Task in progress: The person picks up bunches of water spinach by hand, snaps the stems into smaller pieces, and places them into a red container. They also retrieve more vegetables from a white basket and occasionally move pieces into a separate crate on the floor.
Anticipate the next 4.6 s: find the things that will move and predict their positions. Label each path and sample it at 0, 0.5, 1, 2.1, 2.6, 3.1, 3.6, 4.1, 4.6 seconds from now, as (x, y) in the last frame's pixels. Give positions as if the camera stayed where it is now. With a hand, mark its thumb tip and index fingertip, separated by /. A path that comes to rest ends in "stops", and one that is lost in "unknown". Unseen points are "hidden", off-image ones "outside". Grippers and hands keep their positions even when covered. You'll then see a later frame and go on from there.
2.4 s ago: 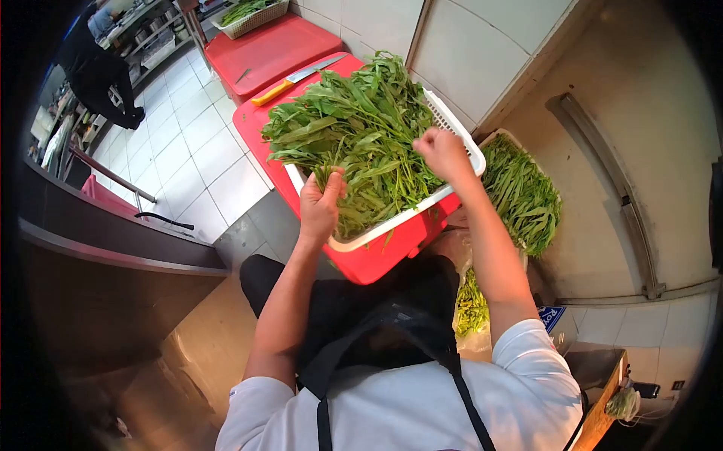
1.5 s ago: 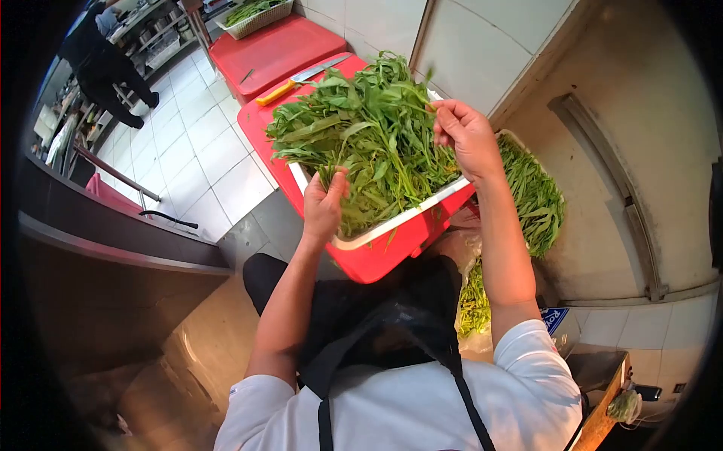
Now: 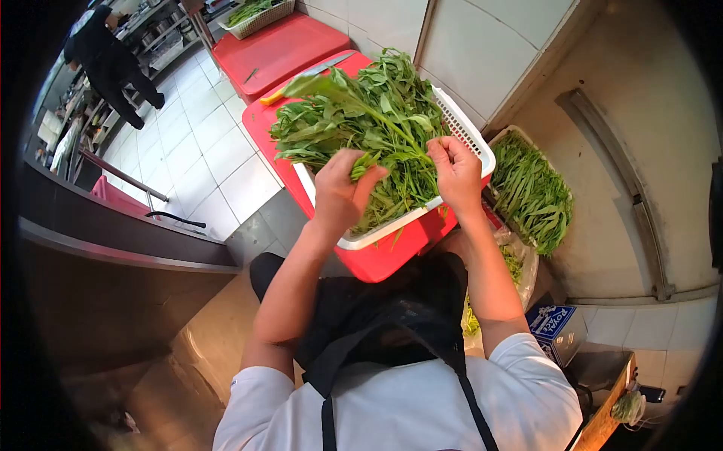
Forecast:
bunch of water spinach: (357, 173) (358, 152) (370, 149) (317, 118) (332, 152) (333, 151) (337, 171) (335, 178) (330, 177)
water spinach stalk: (378, 117) (405, 150) (406, 158) (527, 204) hidden hidden hidden hidden hidden
water spinach stalk: hidden hidden hidden hidden hidden hidden hidden (403, 131) (417, 99)
left hand: (377, 170)/(369, 162) (377, 151)/(384, 139) (387, 143)/(383, 142) (332, 98)/(334, 91) (324, 129)/(329, 125) (339, 138)/(348, 138) (343, 156)/(346, 158) (346, 167)/(350, 169) (342, 165)/(344, 167)
right hand: (431, 142)/(431, 147) (432, 138)/(431, 139) (427, 147)/(431, 145) (546, 227)/(535, 227) (531, 284)/(525, 283) (534, 269)/(528, 272) (425, 173)/(431, 172) (420, 159)/(425, 158) (484, 135)/(484, 133)

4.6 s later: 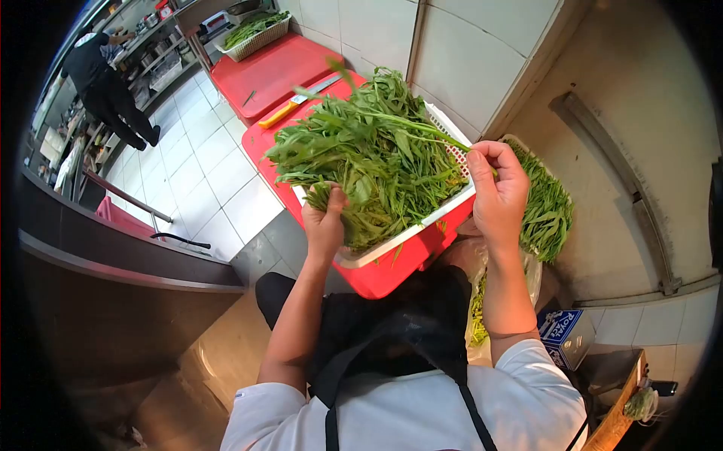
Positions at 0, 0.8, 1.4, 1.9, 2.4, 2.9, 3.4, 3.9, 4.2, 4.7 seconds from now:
bunch of water spinach: (328, 200) (370, 169) (311, 146) (312, 164) (329, 189) (331, 196) (329, 194) (327, 191) (319, 157) (342, 159)
water spinach stalk: (404, 122) (385, 154) hidden hidden hidden hidden hidden hidden hidden hidden
water spinach stalk: hidden hidden hidden hidden hidden hidden hidden (371, 139) (363, 146) (376, 155)
left hand: (338, 188)/(340, 189) (381, 168)/(379, 149) (318, 129)/(325, 133) (307, 148)/(316, 144) (333, 175)/(339, 178) (334, 180)/(341, 189) (348, 187)/(346, 190) (344, 181)/(339, 182) (341, 149)/(334, 138) (360, 162)/(354, 154)
right hand: (471, 152)/(472, 151) (430, 173)/(430, 176) (447, 210)/(444, 214) (517, 296)/(514, 295) (511, 289)/(523, 294) (427, 191)/(429, 185) (401, 167)/(404, 162) (402, 138)/(398, 137) (403, 143)/(401, 137) (413, 138)/(405, 140)

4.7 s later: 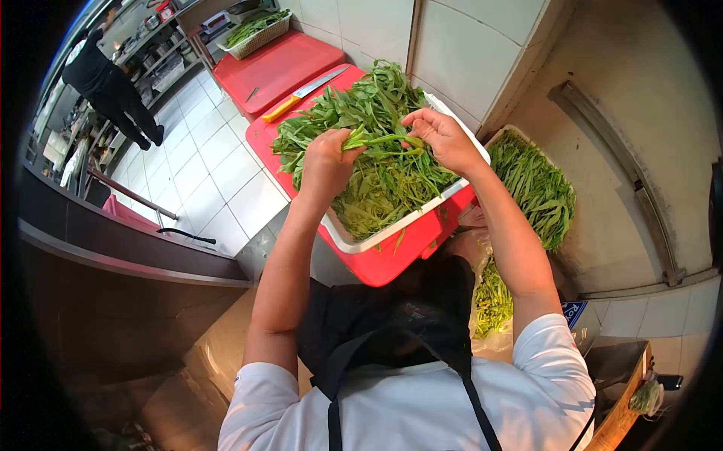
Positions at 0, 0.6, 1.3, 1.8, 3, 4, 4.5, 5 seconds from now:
bunch of water spinach: (342, 144) (317, 146) (376, 167) (372, 158) (334, 147) (346, 152) (348, 156) (356, 157)
water spinach stalk: (375, 140) (369, 141) (362, 139) (361, 122) (369, 113) (335, 109) (319, 132) (330, 127)
left hand: (359, 148)/(354, 139) (337, 140)/(331, 132) (382, 172)/(389, 151) (382, 158)/(375, 151) (356, 139)/(351, 132) (368, 141)/(366, 144) (366, 142)/(368, 142) (370, 147)/(372, 147)
right hand: (410, 123)/(403, 126) (415, 132)/(409, 137) (399, 132)/(394, 134) (398, 130)/(392, 131) (402, 144)/(405, 141) (384, 156)/(381, 155) (378, 134)/(376, 141) (380, 146)/(383, 144)

